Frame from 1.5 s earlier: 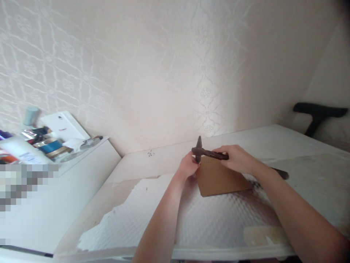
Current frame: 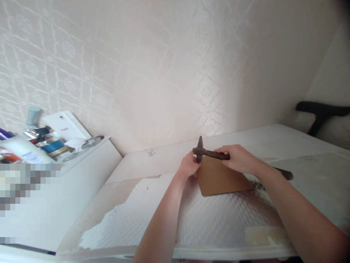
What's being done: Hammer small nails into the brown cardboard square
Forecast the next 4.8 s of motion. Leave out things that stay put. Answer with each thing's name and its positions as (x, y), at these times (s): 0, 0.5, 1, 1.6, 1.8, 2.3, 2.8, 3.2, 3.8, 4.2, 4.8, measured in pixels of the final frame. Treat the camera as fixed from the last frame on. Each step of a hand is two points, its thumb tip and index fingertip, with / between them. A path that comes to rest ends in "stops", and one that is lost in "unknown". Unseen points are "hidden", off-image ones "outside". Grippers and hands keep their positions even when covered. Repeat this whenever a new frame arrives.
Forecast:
hammer with dark wooden handle: (218, 156) (218, 155) (219, 153) (237, 145) (241, 146) (242, 147) (242, 148) (242, 148) (252, 158) stops
left hand: (199, 166)/(200, 157) (198, 166)/(200, 157) (198, 166)/(200, 156) (200, 161)/(199, 156) (199, 161)/(199, 156) (199, 161)/(199, 156) (199, 162)/(199, 156) (199, 162)/(199, 156) (199, 161)/(199, 156) (198, 161)/(199, 156) (181, 150)/(183, 150)
right hand: (223, 161)/(211, 157) (223, 160)/(211, 157) (224, 158)/(211, 154) (237, 150)/(238, 137) (240, 150)/(244, 139) (242, 150)/(245, 140) (243, 151)/(245, 140) (242, 151)/(247, 140) (226, 149)/(223, 143) (212, 158)/(209, 155) (211, 156)/(208, 157)

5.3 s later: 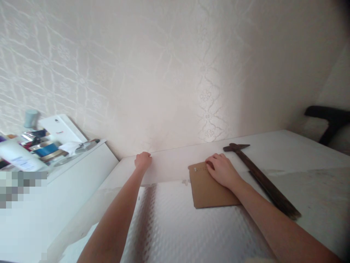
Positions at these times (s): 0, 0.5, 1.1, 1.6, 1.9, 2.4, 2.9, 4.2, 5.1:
hammer with dark wooden handle: (254, 169) (254, 169) (254, 169) (254, 169) (254, 169) (254, 169) (254, 169) (223, 160) (222, 163)
small metal nail: hidden hidden (177, 152) (198, 164) (199, 165) (199, 166) (199, 167) stops
left hand: (150, 158)/(150, 157) (152, 158)/(153, 158) (174, 153)/(177, 153) (195, 166)/(199, 166) (196, 167)/(199, 166) (197, 168)/(201, 168) (197, 170)/(201, 169) (196, 171)/(196, 162) (196, 171)/(195, 165)
right hand: (209, 164)/(206, 164) (208, 164)/(206, 164) (208, 164)/(206, 164) (208, 164)/(206, 164) (208, 164)/(207, 163) (209, 164)/(207, 163) (217, 160)/(215, 156) (226, 164)/(216, 158) (225, 166)/(214, 162)

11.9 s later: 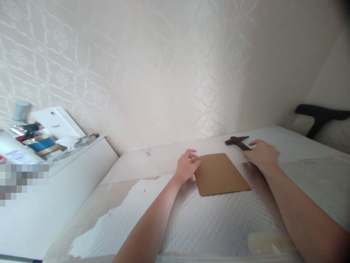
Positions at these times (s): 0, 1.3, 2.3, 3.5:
hammer with dark wooden handle: (246, 148) (256, 160) stops
small metal nail: hidden hidden (165, 143) (202, 158)
left hand: (196, 163)/(197, 153) (152, 147)/(153, 145) (162, 145)/(164, 144) (199, 161)/(202, 160)
right hand: (246, 151)/(249, 146) (211, 155)/(210, 157) stops

